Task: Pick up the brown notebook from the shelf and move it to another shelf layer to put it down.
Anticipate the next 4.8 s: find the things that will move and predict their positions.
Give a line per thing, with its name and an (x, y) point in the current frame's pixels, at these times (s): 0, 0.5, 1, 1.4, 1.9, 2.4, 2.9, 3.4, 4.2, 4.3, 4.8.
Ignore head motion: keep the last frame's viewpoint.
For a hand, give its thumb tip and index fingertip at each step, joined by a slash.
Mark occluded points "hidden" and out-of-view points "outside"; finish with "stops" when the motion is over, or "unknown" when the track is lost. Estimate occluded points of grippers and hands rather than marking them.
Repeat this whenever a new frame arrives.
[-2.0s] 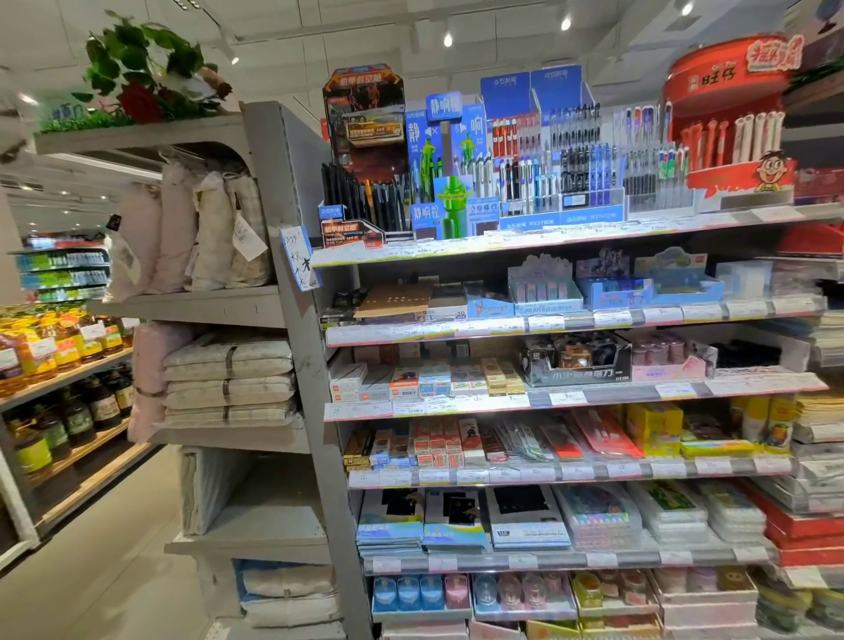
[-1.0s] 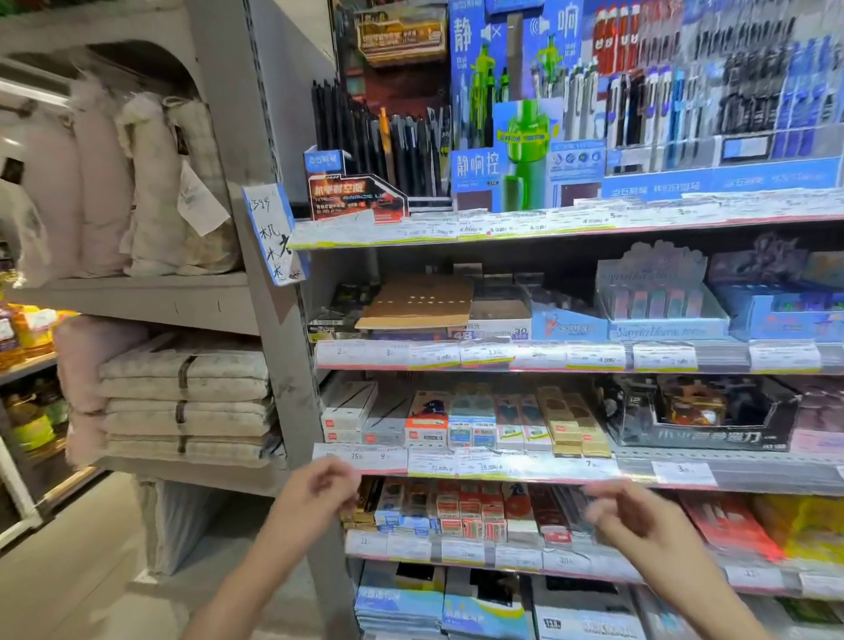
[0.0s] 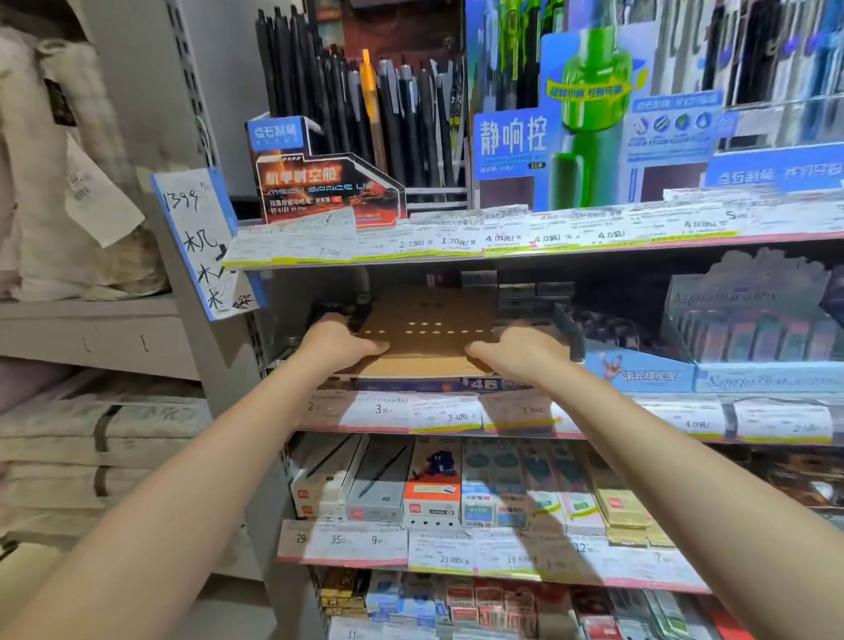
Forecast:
brown kraft notebook: (429, 333) (424, 334) (450, 351) (576, 399) outside hidden hidden outside hidden hidden hidden
left hand: (390, 342)/(350, 339) (396, 353)/(372, 338) (408, 378)/(414, 352) (514, 429)/(523, 379) outside unknown
right hand: (469, 343)/(498, 361) (485, 330)/(490, 340) (542, 349)/(536, 372) (701, 425)/(690, 437) outside unknown

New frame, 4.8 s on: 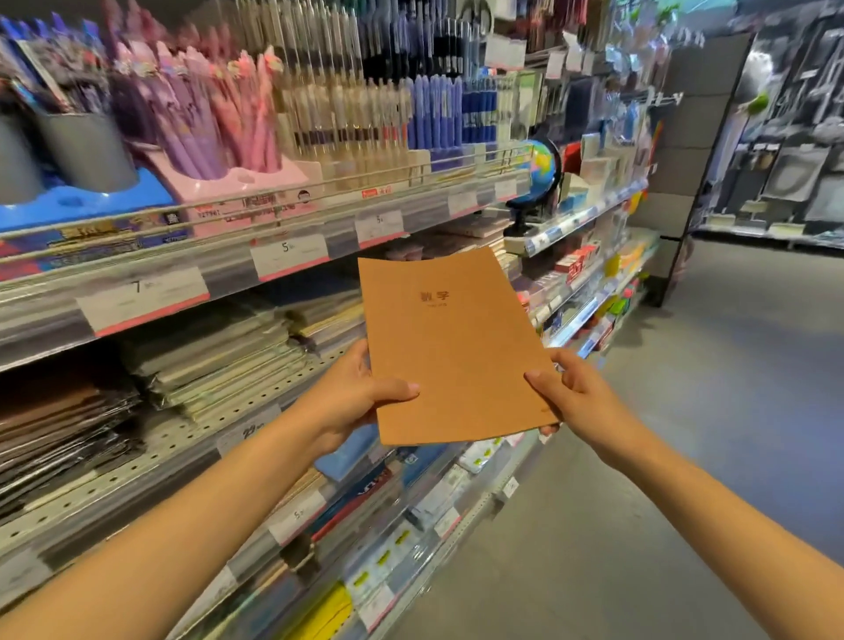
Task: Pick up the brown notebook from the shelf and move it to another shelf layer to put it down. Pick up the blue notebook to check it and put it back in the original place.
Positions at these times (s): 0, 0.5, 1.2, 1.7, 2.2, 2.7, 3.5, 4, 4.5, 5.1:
brown kraft notebook: (451, 347) (452, 345) (362, 509) (341, 549) (317, 544) (287, 485) (265, 487) (305, 450) (328, 431) (337, 427)
blue patterned notebook: (348, 451) (348, 451) (348, 451) (348, 451) (348, 451) (346, 427) (347, 430) (394, 389) (388, 394) (411, 387)
left hand: (420, 394)/(406, 345) (414, 403)/(396, 370) (363, 615)/(345, 577) outside/(342, 618) (294, 633)/(295, 589) (237, 532)/(229, 507) (199, 530)/(215, 510) (245, 463)/(251, 464) (321, 419)/(312, 441) (394, 405)/(377, 395)
right hand: (524, 367)/(519, 363) (494, 348)/(484, 343) (408, 464)/(399, 459) (383, 495)/(367, 492) (355, 490)/(340, 489) (359, 414)/(371, 405) (365, 410)/(367, 410) (408, 371)/(403, 366) (402, 378)/(394, 374) (427, 366)/(419, 374)

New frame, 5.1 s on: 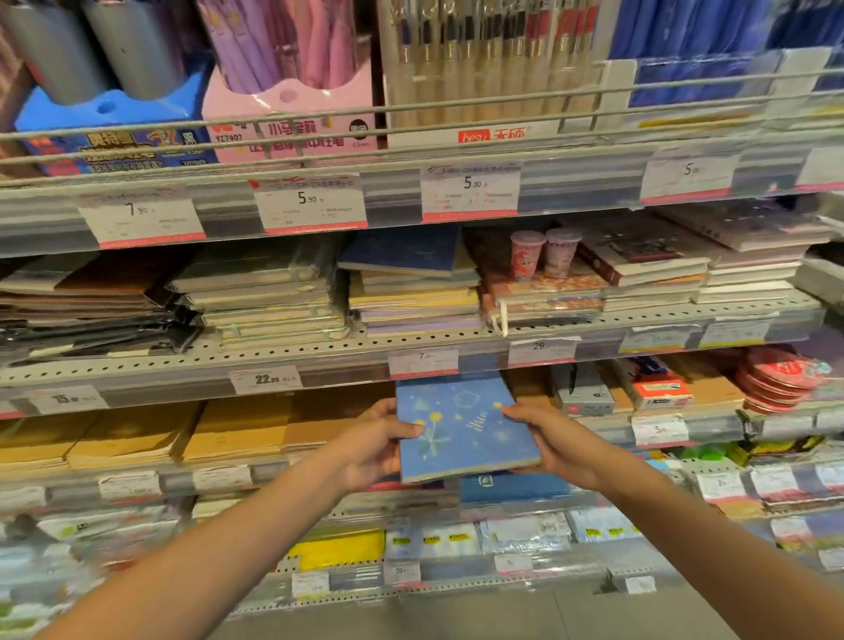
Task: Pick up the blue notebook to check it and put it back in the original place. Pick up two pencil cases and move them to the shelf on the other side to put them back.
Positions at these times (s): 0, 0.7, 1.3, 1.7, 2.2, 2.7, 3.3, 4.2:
blue patterned notebook: (462, 425) (485, 494) (439, 329) (421, 290) (423, 257) (422, 260) (415, 254) (415, 254)
left hand: (423, 435)/(419, 409) (451, 546)/(430, 477) (400, 369)/(391, 320) (416, 314)/(366, 267) (404, 270)/(386, 245) (398, 277)/(395, 256) (447, 311)/(442, 281) (593, 383)/(562, 397)
right hand: (499, 412)/(485, 414) (532, 521)/(501, 476) (490, 347)/(469, 324) (455, 282)/(453, 285) (431, 265)/(453, 240) (442, 277)/(440, 254) (488, 293)/(480, 261) (662, 382)/(677, 391)

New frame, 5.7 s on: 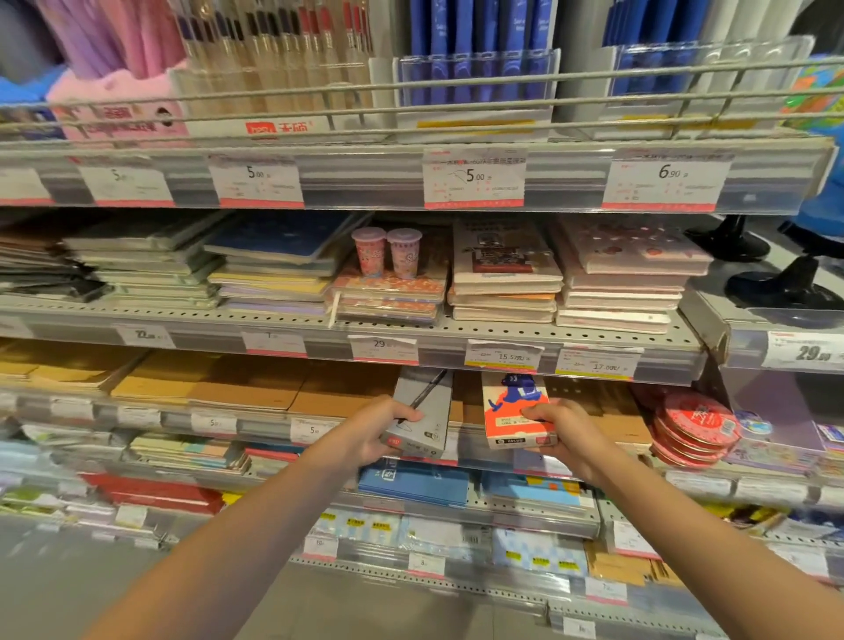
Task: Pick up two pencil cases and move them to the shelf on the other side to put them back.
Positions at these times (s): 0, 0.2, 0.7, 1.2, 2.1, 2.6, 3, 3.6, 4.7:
gray pen box: (419, 409) (367, 419) (124, 475) outside outside outside outside outside outside
orange and white pen box with blue cartoon: (517, 406) (473, 410) (256, 431) outside outside outside outside outside outside
left hand: (425, 421)/(422, 411) (371, 435)/(374, 417) (120, 497)/(133, 475) outside outside outside outside outside outside
right hand: (518, 410)/(526, 404) (474, 417)/(476, 412) (254, 447)/(261, 441) outside outside outside outside outside outside

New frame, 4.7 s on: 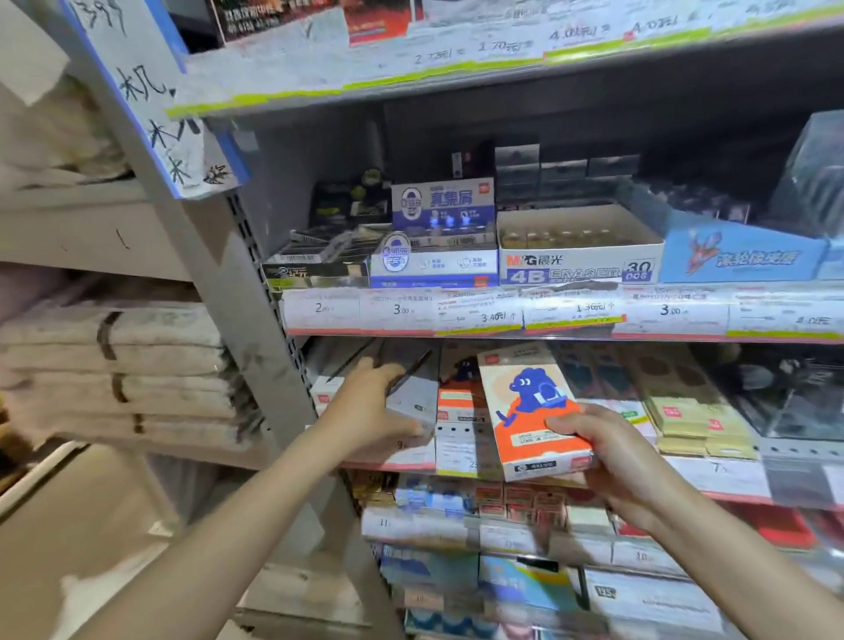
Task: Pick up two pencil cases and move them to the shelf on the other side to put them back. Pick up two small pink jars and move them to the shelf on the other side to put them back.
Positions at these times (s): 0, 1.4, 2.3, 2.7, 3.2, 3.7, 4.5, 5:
gray pen box: (409, 393) (397, 370) (397, 370) hidden hidden hidden hidden hidden
orange and white pen box with blue cartoon: (533, 409) (461, 376) (456, 370) (456, 370) hidden hidden hidden hidden
left hand: (428, 427)/(408, 371) (451, 411)/(452, 380) (547, 422)/(539, 408) outside outside unknown
right hand: (539, 425)/(528, 416) (461, 408)/(477, 395) (611, 427)/(615, 418) outside unknown

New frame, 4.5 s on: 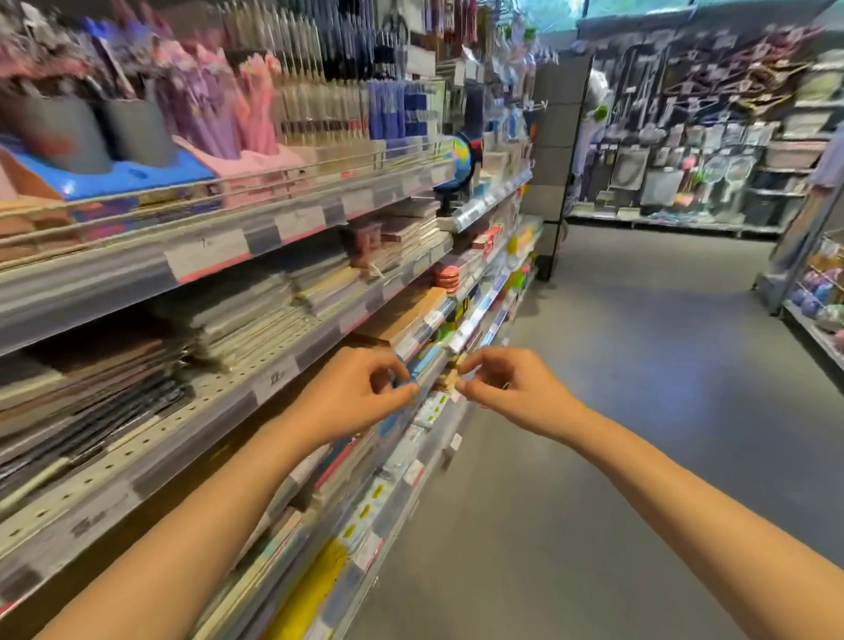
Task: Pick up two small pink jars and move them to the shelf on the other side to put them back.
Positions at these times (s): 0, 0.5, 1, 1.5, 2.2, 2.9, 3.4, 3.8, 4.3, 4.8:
small pink jar: (356, 241) (356, 241) (356, 241) (356, 244) (344, 282) outside hidden hidden hidden hidden
small pink jar: (372, 238) (372, 238) (372, 238) (371, 236) (375, 250) (244, 451) hidden hidden hidden hidden
left hand: (422, 386)/(416, 388) (414, 271)/(411, 269) (384, 237)/(369, 230) (373, 239)/(358, 233) (362, 272)/(346, 256) (218, 587)/(168, 562) unknown
right hand: (452, 383)/(459, 380) (435, 269)/(435, 266) (395, 242)/(385, 224) (375, 241)/(359, 226) (373, 258)/(363, 243) (242, 476)/(217, 455) unknown

